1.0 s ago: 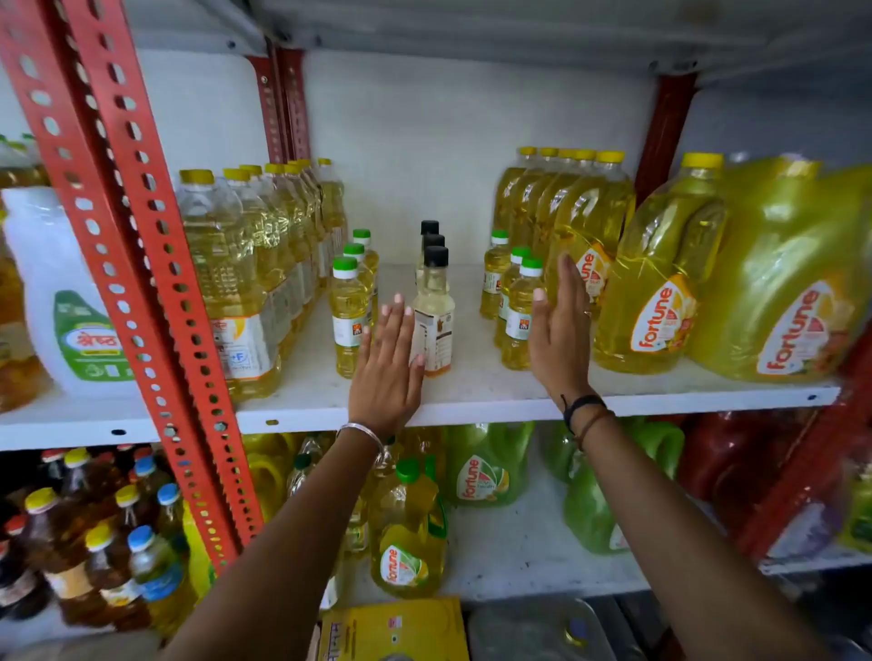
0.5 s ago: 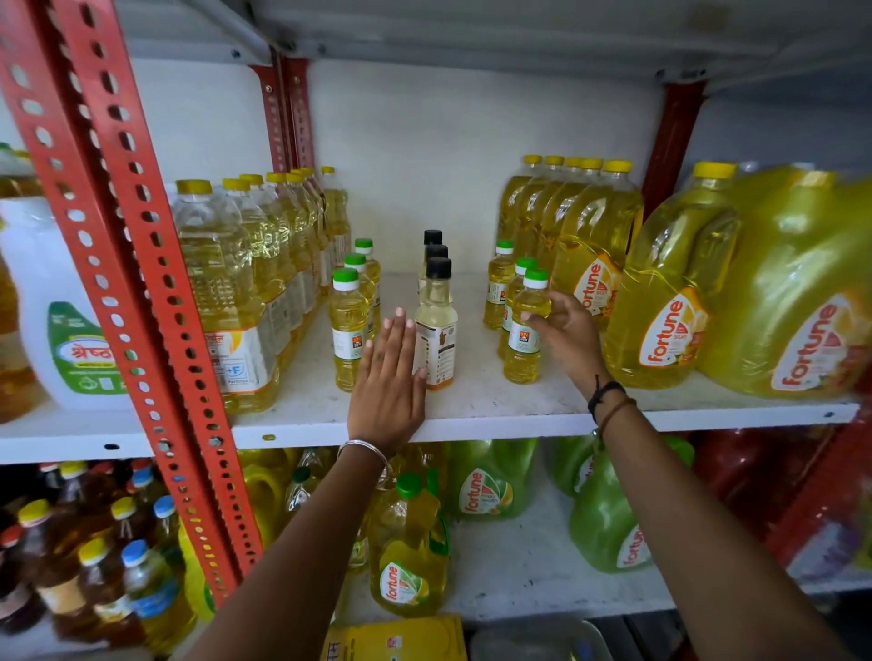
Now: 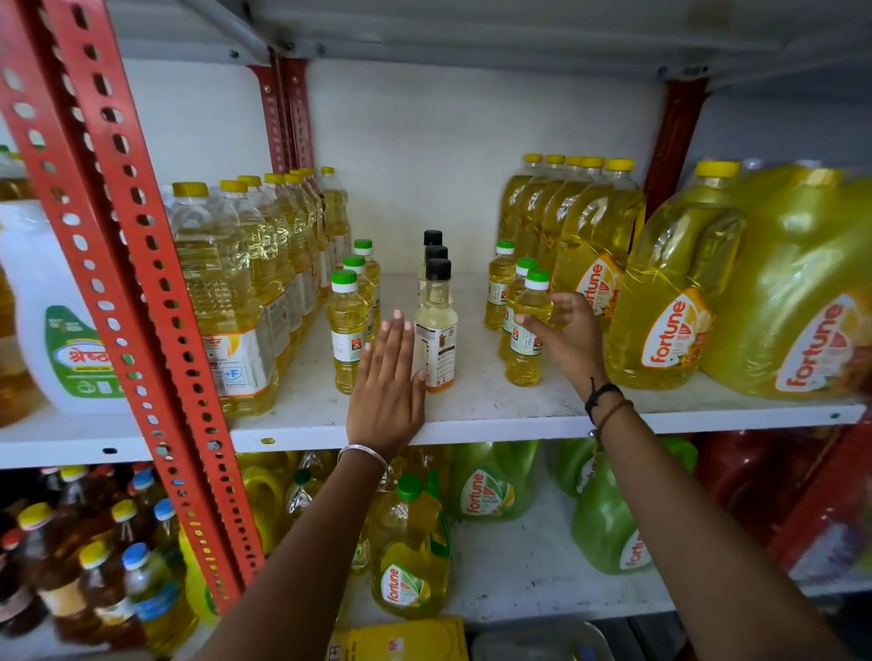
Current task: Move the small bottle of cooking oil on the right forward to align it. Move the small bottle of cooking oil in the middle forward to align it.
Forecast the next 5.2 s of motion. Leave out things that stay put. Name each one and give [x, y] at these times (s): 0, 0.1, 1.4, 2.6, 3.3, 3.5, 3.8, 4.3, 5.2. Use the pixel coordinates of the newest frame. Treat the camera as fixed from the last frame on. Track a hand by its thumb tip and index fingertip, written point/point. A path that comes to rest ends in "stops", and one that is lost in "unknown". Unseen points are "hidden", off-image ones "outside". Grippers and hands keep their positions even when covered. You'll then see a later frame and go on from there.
small green-capped oil bottle: [529, 330] [529, 330] [549, 349] [556, 350] stops
small black-capped oil bottle: [436, 330] [436, 330] [436, 330] [436, 330] [443, 333] [443, 335] [441, 335] [439, 335] [447, 353]
left hand: [420, 367]/[404, 321] [419, 367]/[403, 321] [419, 367]/[403, 321] [376, 357]/[359, 310] stops
right hand: [520, 313]/[548, 297] [518, 312]/[549, 297] [543, 325]/[545, 304] [543, 292]/[555, 277] [440, 300]/[447, 295] [432, 299]/[452, 296] [435, 301]/[451, 293] [434, 304]/[447, 293] [443, 318]/[450, 306]

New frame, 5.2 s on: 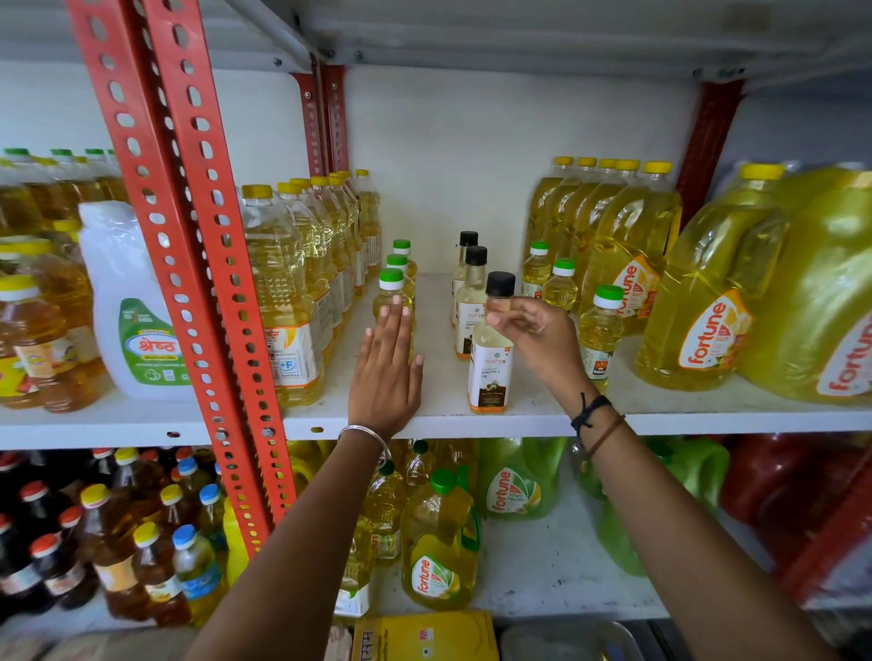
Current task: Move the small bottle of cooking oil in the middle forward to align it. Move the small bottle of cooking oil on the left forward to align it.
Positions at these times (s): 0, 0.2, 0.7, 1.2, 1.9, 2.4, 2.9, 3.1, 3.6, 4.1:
small green-capped oil bottle: [391, 304] [391, 304] [391, 304] [391, 304] [378, 334] [372, 335] [374, 343] [373, 349] stops
left hand: [417, 351]/[402, 307] [417, 351]/[401, 307] [361, 334]/[347, 282] [305, 311]/[293, 257] [305, 312]/[295, 260] [305, 312]/[294, 259] [305, 312]/[294, 259] [306, 313]/[295, 260] [307, 313]/[295, 260] [327, 317]/[319, 263]
right hand: [488, 316]/[493, 304] [487, 318]/[493, 306] [497, 282]/[531, 270] [382, 284]/[402, 267] [380, 297]/[386, 293] [363, 293]/[389, 289] [366, 314]/[377, 301] [365, 320]/[377, 305] [362, 322]/[374, 307] [401, 314]/[426, 294]

